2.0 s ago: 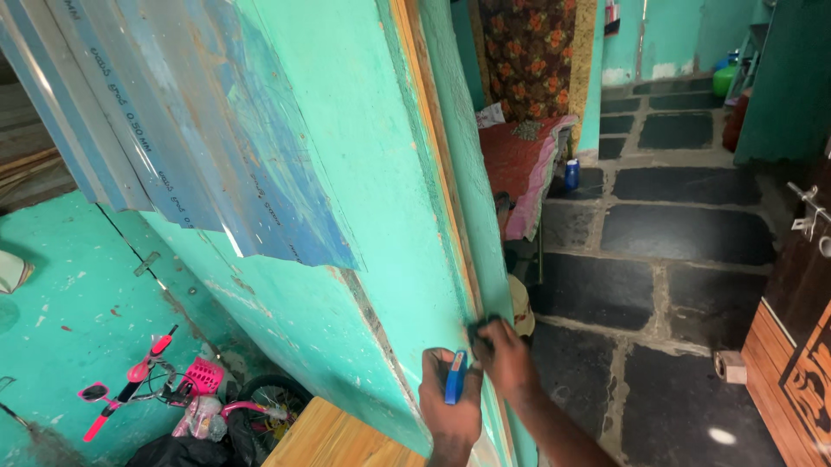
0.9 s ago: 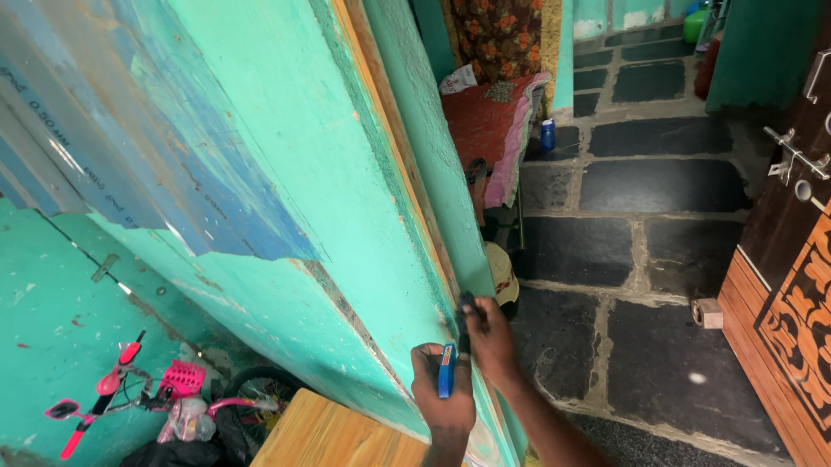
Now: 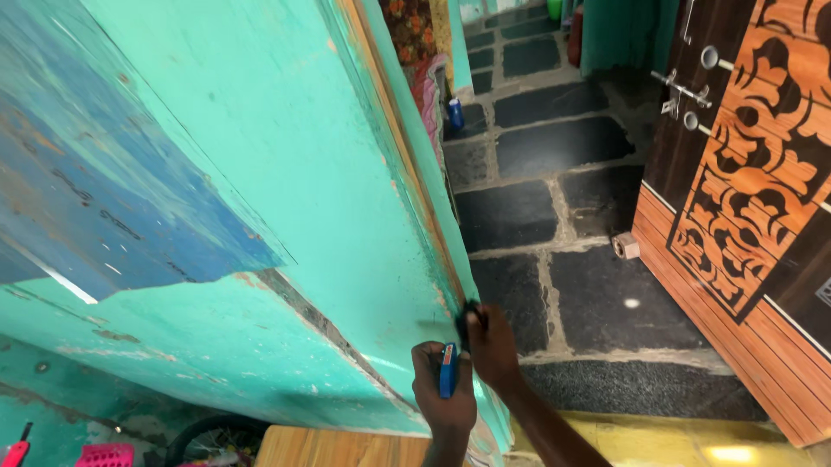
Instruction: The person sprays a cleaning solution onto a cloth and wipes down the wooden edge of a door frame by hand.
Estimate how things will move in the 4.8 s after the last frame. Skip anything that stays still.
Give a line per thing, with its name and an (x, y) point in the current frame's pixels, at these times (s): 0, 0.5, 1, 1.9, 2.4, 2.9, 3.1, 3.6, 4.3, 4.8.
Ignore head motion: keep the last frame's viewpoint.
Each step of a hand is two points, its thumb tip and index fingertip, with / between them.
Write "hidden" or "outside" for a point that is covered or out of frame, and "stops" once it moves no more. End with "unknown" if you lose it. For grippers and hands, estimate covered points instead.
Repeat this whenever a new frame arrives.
clear spray bottle with blue trigger head: (448, 372) (458, 376) (456, 369) (447, 370) (454, 378) (463, 387) (465, 390) (467, 396) (458, 369) (449, 375)
small black cloth: (467, 320) (482, 340) (478, 335) (458, 303) (478, 339) (481, 350) (472, 336) (478, 346) (459, 303) (444, 306)
left hand: (465, 353)/(447, 351) (472, 353)/(454, 353) (471, 347)/(455, 351) (460, 350)/(443, 352) (468, 359)/(455, 363) (478, 369)/(462, 374) (477, 375)/(461, 376) (480, 377)/(464, 378) (470, 346)/(453, 349) (459, 349)/(443, 353)
right hand: (471, 317)/(475, 315) (477, 342)/(485, 335) (475, 338)/(481, 332) (459, 312)/(469, 308) (477, 345)/(484, 339) (483, 350)/(485, 353) (479, 333)/(481, 337) (484, 340)/(483, 337) (468, 301)/(466, 302) (453, 302)/(460, 299)

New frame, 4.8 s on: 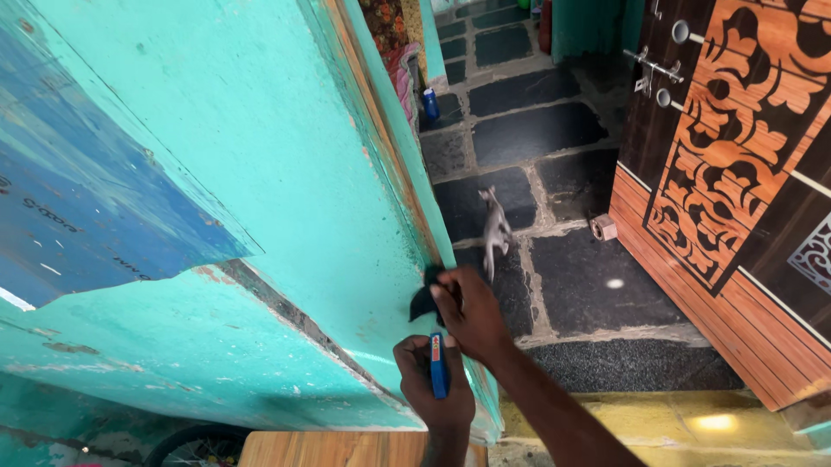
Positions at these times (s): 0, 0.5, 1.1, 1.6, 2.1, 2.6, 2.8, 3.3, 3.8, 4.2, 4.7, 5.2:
clear spray bottle with blue trigger head: (439, 367) (436, 380) (440, 388) (459, 395) (471, 399) (478, 391) (482, 387) (486, 388) (477, 393) (455, 397) (438, 391) (424, 382)
small black cloth: (430, 294) (451, 318) (465, 336) (477, 363) (476, 351) (472, 341) (484, 346) (486, 351) (474, 331) (464, 330) (453, 303) (446, 259)
left hand: (449, 339)/(431, 344) (449, 349)/(430, 353) (453, 362)/(435, 365) (475, 377)/(454, 379) (482, 380)/(465, 384) (486, 372)/(470, 376) (492, 367)/(476, 372) (497, 366)/(481, 373) (485, 370)/(471, 374) (463, 374)/(447, 379) (447, 365)/(431, 370) (436, 353)/(419, 361)
right hand: (440, 290)/(447, 286) (460, 313)/(465, 306) (482, 329)/(478, 322) (478, 366)/(478, 356) (481, 352)/(476, 347) (478, 346)/(474, 340) (486, 348)/(483, 341) (486, 352)/(482, 348) (481, 323)/(476, 316) (469, 312)/(468, 310) (458, 286)/(456, 281) (449, 257)/(438, 243)

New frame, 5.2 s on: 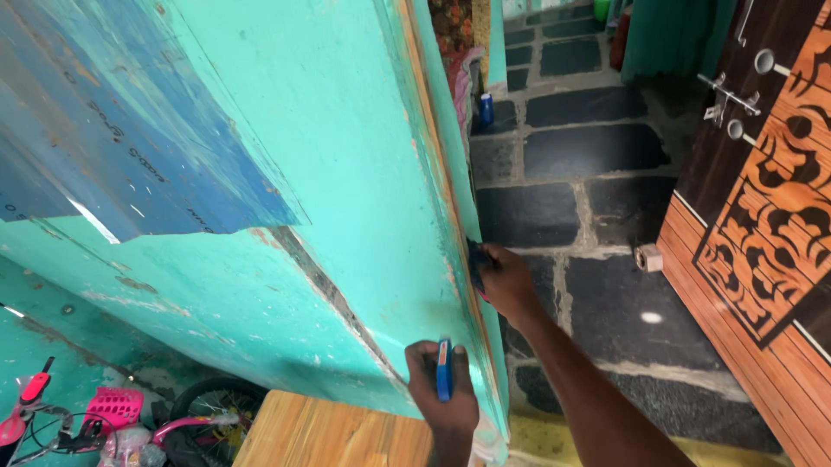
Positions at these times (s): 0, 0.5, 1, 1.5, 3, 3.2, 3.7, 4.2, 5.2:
clear spray bottle with blue trigger head: (443, 371) (440, 320) (459, 269) (467, 201) (462, 194) (446, 200) (415, 257) (395, 368) (455, 190)
small black cloth: (478, 265) (461, 197) (459, 192) (488, 156) (471, 74) (440, 86) outside (431, 55) (431, 96)
left hand: (457, 347)/(441, 351) (459, 298)/(441, 299) (480, 232)/(459, 236) (502, 155)/(465, 159) (496, 140)/(446, 146) (482, 146)/(431, 152) (439, 213)/(389, 217) (402, 335)/(367, 348) (477, 135)/(423, 142)
right hand: (481, 263)/(473, 248) (474, 209)/(462, 185) (460, 178)/(460, 165) (493, 149)/(492, 139) (458, 71)/(476, 61) (431, 80)/(463, 61) outside (426, 41)/(453, 32) (429, 96)/(453, 80)

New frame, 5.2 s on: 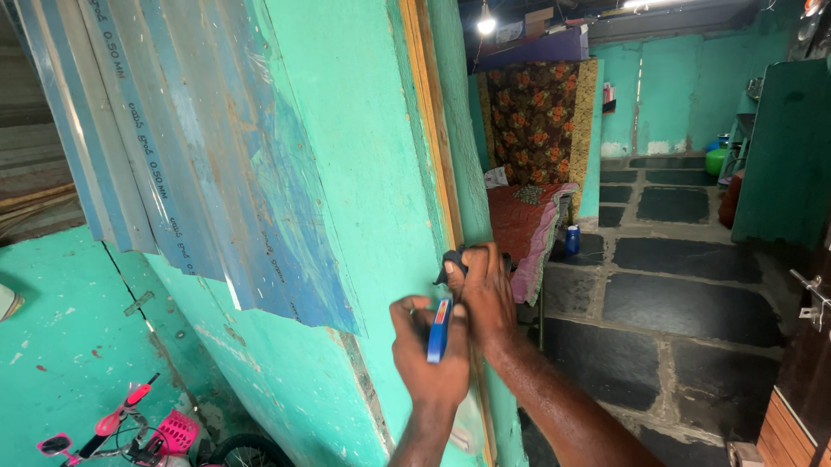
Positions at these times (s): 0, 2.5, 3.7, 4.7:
clear spray bottle with blue trigger head: (439, 332) outside hidden hidden
small black cloth: (452, 266) (466, 338) (468, 311) (461, 235)
left hand: (458, 306)/(429, 301) outside (463, 350)/(467, 307) (453, 268)/(460, 232)
right hand: (450, 266)/(467, 259) (462, 341)/(475, 337) (486, 331)/(488, 317) (470, 254)/(470, 252)

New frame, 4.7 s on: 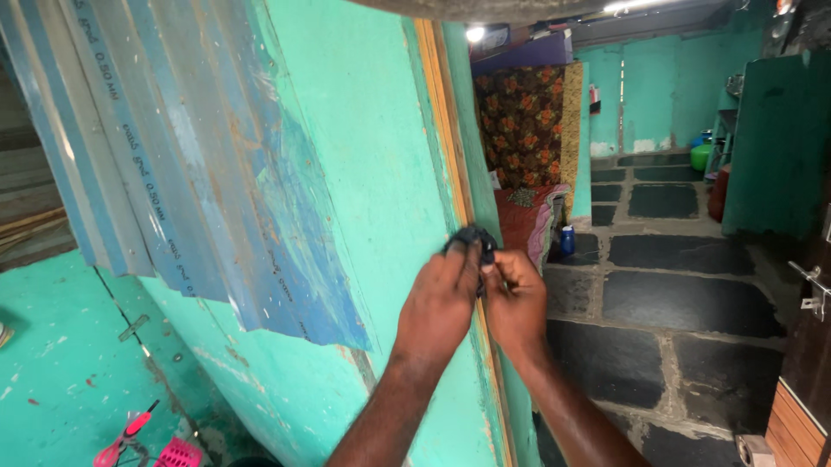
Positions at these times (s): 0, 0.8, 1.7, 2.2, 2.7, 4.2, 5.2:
small black cloth: (473, 244) (456, 71) outside outside outside (441, 10) (479, 128)
left hand: (468, 276)/(473, 241) (454, 98)/(453, 56) outside outside outside (434, 2)/outside (464, 142)/(467, 114)
right hand: (482, 262)/(481, 260) (465, 107)/(465, 88) outside outside (454, 12)/outside (444, 16)/(454, 3) (480, 144)/(478, 133)

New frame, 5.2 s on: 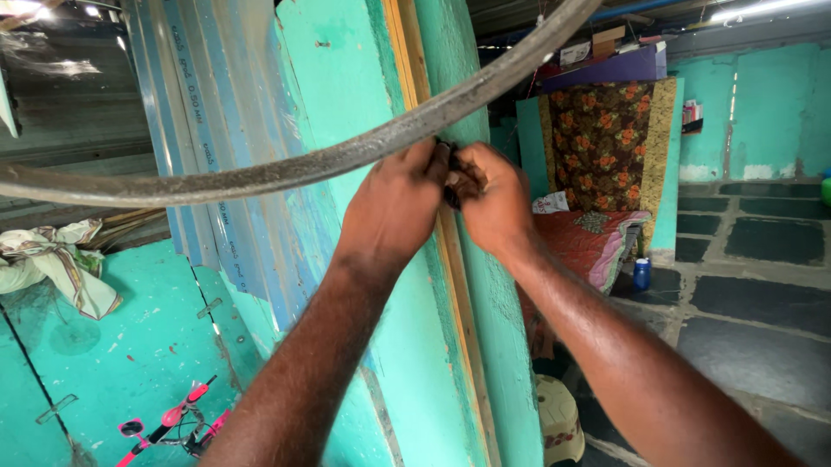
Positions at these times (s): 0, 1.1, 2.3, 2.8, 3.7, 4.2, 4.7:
small black cloth: (451, 171) (470, 300) (474, 397) (488, 403) (482, 442) (456, 348) (457, 262)
left hand: (428, 186)/(434, 158) (456, 328)/(456, 315) (465, 437)/(471, 412) (479, 441)/(482, 416) outside/(475, 454) (446, 378)/(455, 338) (442, 286)/(452, 244)
right hand: (457, 185)/(452, 175) (479, 304)/(476, 298) (487, 410)/(484, 397) (500, 411)/(497, 398) outside/(487, 433) (468, 360)/(471, 355) (468, 271)/(467, 259)

